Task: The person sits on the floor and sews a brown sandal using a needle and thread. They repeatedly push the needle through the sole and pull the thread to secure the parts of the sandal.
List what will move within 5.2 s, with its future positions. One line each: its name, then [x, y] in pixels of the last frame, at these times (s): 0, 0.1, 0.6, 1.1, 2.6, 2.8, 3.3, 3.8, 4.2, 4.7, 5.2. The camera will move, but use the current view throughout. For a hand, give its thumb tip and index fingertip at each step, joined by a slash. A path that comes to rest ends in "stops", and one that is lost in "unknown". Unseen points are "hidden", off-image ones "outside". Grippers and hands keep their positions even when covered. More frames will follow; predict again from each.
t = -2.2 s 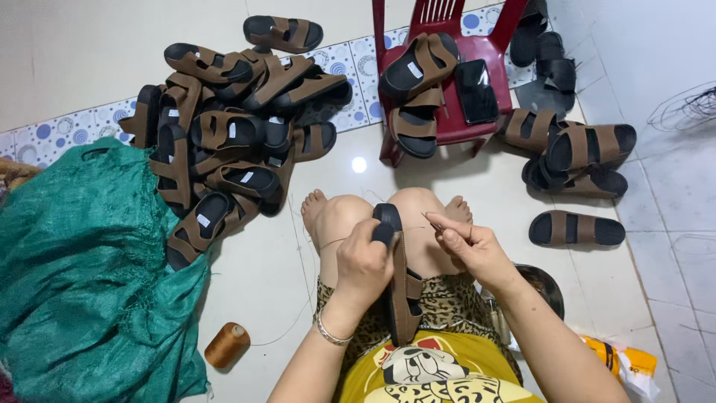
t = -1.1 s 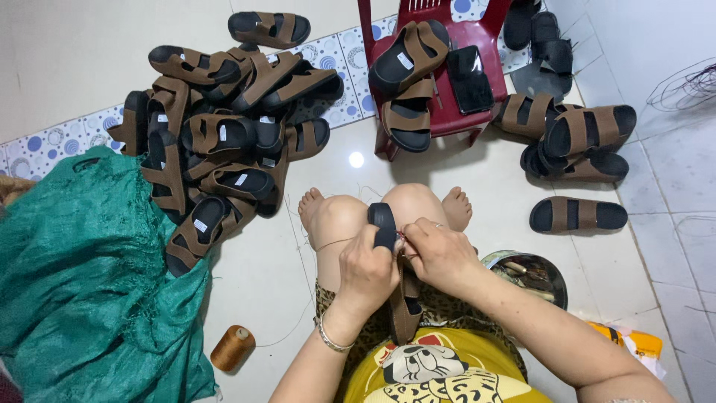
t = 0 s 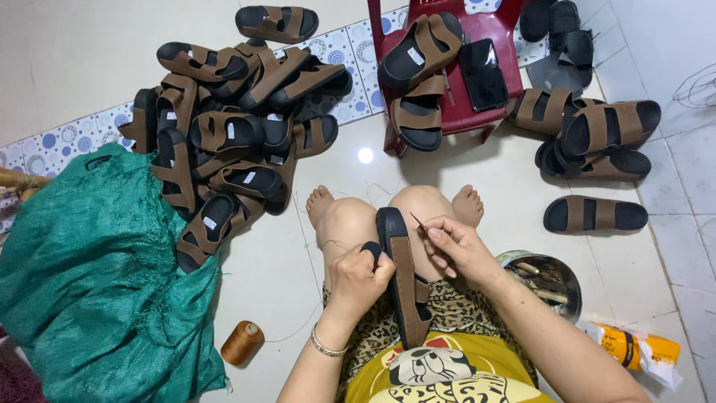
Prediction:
brown sandal with black sole: [403, 276] [403, 276] [404, 279] [403, 279] [403, 261] [404, 263] [388, 268] [395, 235] [392, 240] [392, 232] [393, 227]
small red-handled thread snips: [422, 225] [421, 225] [422, 229] [414, 244] [445, 109] [444, 108] [453, 98] stops
wooden-handled sewing awl: hidden hidden hidden hidden hidden hidden hidden [495, 254] [429, 279] [434, 280] [443, 284]
strand of brown sewing thread: [332, 243] [332, 243] [332, 244] hidden [332, 230] [332, 230] [331, 251] [331, 271] [331, 287] stops
left hand: [379, 250]/[369, 277] [382, 252]/[370, 275] [379, 255]/[371, 275] [378, 251]/[371, 270] [423, 221]/[387, 232] [427, 221]/[388, 229] [373, 223]/[348, 224] [431, 323]/[407, 332] [400, 298]/[383, 262] [409, 304]/[386, 254] [419, 303]/[387, 252]
right hand: [433, 230]/[420, 233] [433, 232]/[420, 234] [432, 230]/[420, 231] [426, 239]/[424, 224] [450, 120]/[453, 110] [450, 122]/[454, 105] [497, 229]/[498, 221] [497, 234]/[488, 212] [444, 293]/[419, 275] [449, 285]/[419, 278] [467, 294]/[421, 279]

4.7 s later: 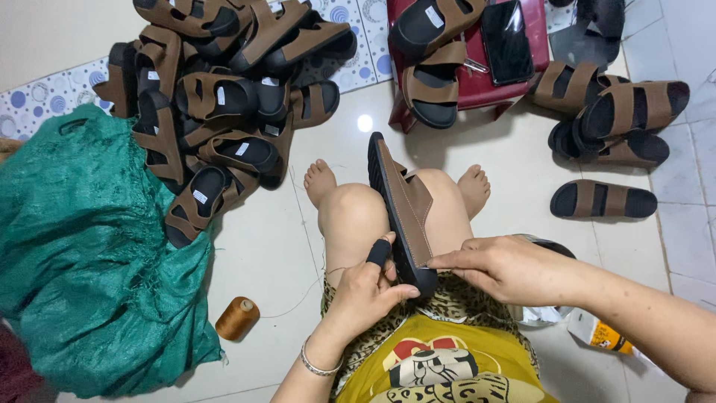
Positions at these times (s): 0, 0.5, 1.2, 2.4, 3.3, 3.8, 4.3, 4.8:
wooden-handled sewing awl: [445, 269] [453, 273] [443, 259] [431, 266] [525, 265] [519, 287] [484, 277] [451, 267]
strand of brown sewing thread: [336, 270] [338, 271] [396, 268] [339, 276] [364, 269] [363, 266] [356, 265] [336, 277]
left hand: [417, 292]/[393, 238] [427, 291]/[395, 237] [389, 283]/[365, 302] [400, 286]/[398, 283] [328, 273]/[315, 289] [304, 278]/[288, 277] [314, 281]/[300, 254] [425, 297]/[394, 232]
right hand: [462, 275]/[429, 266] [480, 284]/[430, 266] [432, 259]/[427, 243] [422, 272]/[438, 260] [488, 272]/[482, 271] [518, 271]/[521, 284] unknown

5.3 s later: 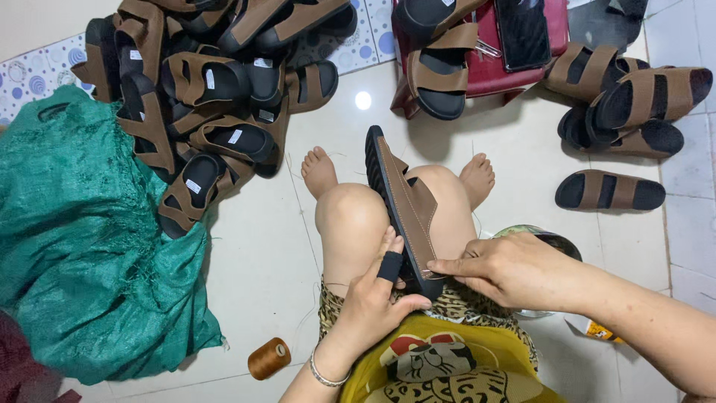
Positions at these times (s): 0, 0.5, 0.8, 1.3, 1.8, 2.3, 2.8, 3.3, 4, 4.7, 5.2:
brown sandal with black sole: [404, 210] [399, 206] [397, 206] [398, 219] [403, 214] [408, 212] [413, 220] [414, 223] [406, 213] stops
wooden-handled sewing awl: [450, 275] [453, 272] [427, 270] [432, 267] [492, 251] [474, 281] [471, 276] [522, 253] [472, 279] [505, 265] [445, 279]
strand of brown sewing thread: [335, 283] [333, 287] [360, 285] [404, 283] [393, 266] [457, 274] [441, 267] [450, 275] [361, 268] [362, 279] [362, 281]
left hand: [431, 305]/[397, 242] [435, 298]/[398, 240] [435, 295]/[393, 235] [389, 282]/[397, 274] [365, 272]/[362, 260] [452, 287]/[408, 234] [440, 299]/[404, 247] [387, 314]/[408, 309] [266, 223]/[284, 217] [290, 245]/[313, 260] [293, 244]/[314, 257]
right hand: [465, 279]/[428, 267] [469, 287]/[433, 261] [430, 281]/[429, 260] [435, 279]/[422, 256] [479, 273]/[460, 253] [476, 297]/[467, 293] [457, 262]/[456, 259] [502, 248]/[498, 219] [446, 278]/[427, 292] [466, 266]/[460, 267] [432, 287]/[424, 266]

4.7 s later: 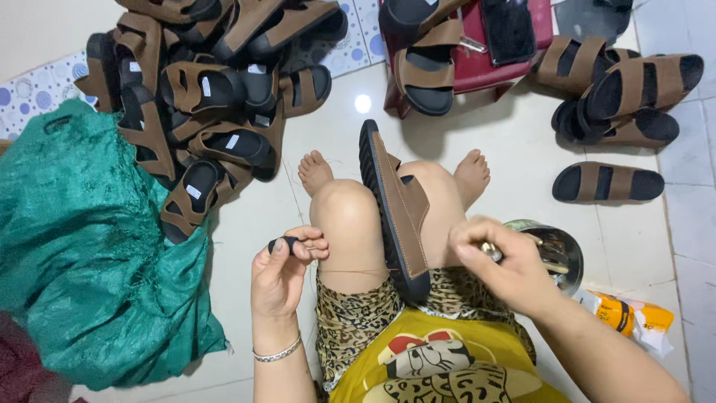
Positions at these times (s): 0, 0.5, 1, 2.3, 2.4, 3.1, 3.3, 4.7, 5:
wooden-handled sewing awl: [490, 252] [435, 269] [437, 271] [435, 272] [433, 272] [434, 266] [434, 266] [471, 252] [466, 234]
strand of brown sewing thread: [352, 271] [354, 274] [354, 273] [354, 269] [354, 269] [363, 273] [364, 272] [353, 280] [383, 289]
left hand: [282, 241]/[305, 255] [286, 240]/[307, 252] [286, 238]/[307, 250] [303, 240]/[302, 241] [304, 240]/[303, 242] [328, 259]/[317, 256] [327, 261]/[316, 256] [417, 298]/[390, 317] [423, 307]/[394, 328]
right hand: [452, 254]/[447, 255] [422, 278]/[414, 257] [420, 276]/[415, 258] [419, 281]/[421, 269] [417, 280]/[421, 269] [426, 274]/[424, 268] [419, 278]/[426, 271] [440, 240]/[451, 265] [439, 220]/[454, 246]

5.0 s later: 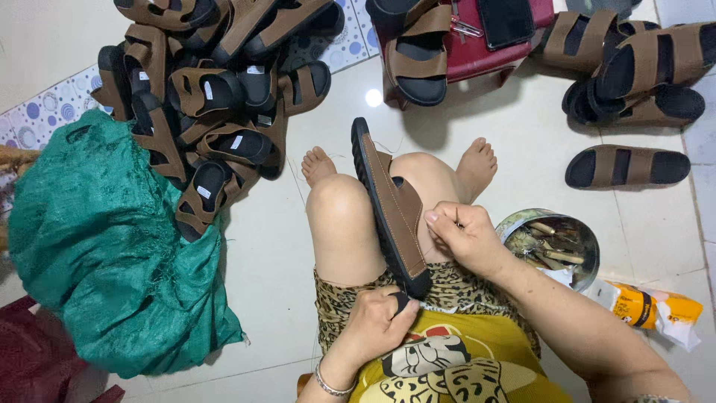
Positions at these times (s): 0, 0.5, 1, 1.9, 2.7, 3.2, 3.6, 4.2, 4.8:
wooden-handled sewing awl: [456, 227] [500, 214] [432, 261] [449, 258] [413, 254] [426, 252] [456, 254] [432, 256] [481, 232]
strand of brown sewing thread: [375, 284] [352, 271] [440, 228] [439, 229] [389, 262] [404, 258] [349, 258] [386, 260] [366, 255]
left hand: [416, 301]/[388, 323] [263, 266]/[255, 253] [401, 288]/[375, 226] [410, 282]/[382, 228] [396, 276]/[375, 242] [399, 270]/[391, 275] [320, 251]/[307, 230] [377, 278]/[377, 262] [288, 246]/[315, 263]
right hand: [428, 213]/[445, 239] [491, 217]/[475, 189] [441, 270]/[408, 254] [448, 275]/[417, 254] [414, 259]/[409, 239] [441, 260]/[420, 243] [439, 270]/[437, 278] [447, 248]/[433, 235] [467, 228]/[458, 202]

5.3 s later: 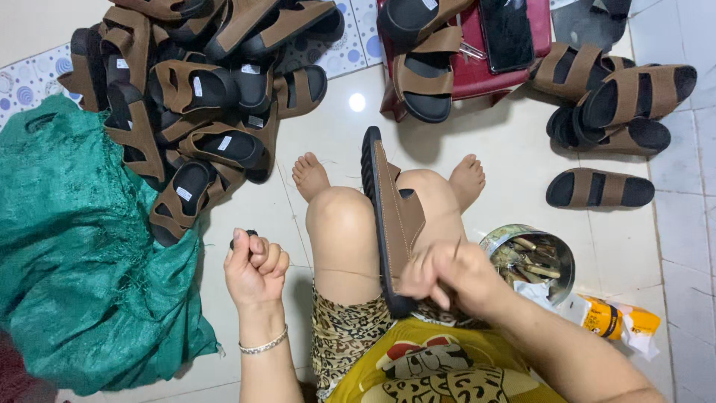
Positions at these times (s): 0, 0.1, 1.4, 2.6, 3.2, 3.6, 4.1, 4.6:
wooden-handled sewing awl: [450, 274] [451, 226] [450, 270] [478, 253] [473, 273] [453, 297] [544, 197] [466, 256]
strand of brown sewing thread: [347, 272] [345, 272] [438, 236] [398, 272] [388, 275] [393, 273] [444, 231] [361, 258]
left hand: [237, 230]/[255, 251] [244, 233]/[257, 255] [416, 294]/[388, 242] [379, 278]/[374, 273] [388, 291]/[379, 271] [389, 291]/[378, 270] [362, 279]/[350, 297] [258, 246]/[290, 247]
right hand: [432, 252]/[422, 286] [436, 224]/[442, 264] [468, 285]/[419, 261] [492, 260]/[452, 244] [447, 292]/[435, 272] [447, 302]/[439, 299] [525, 178]/[524, 174] [439, 261]/[433, 213]

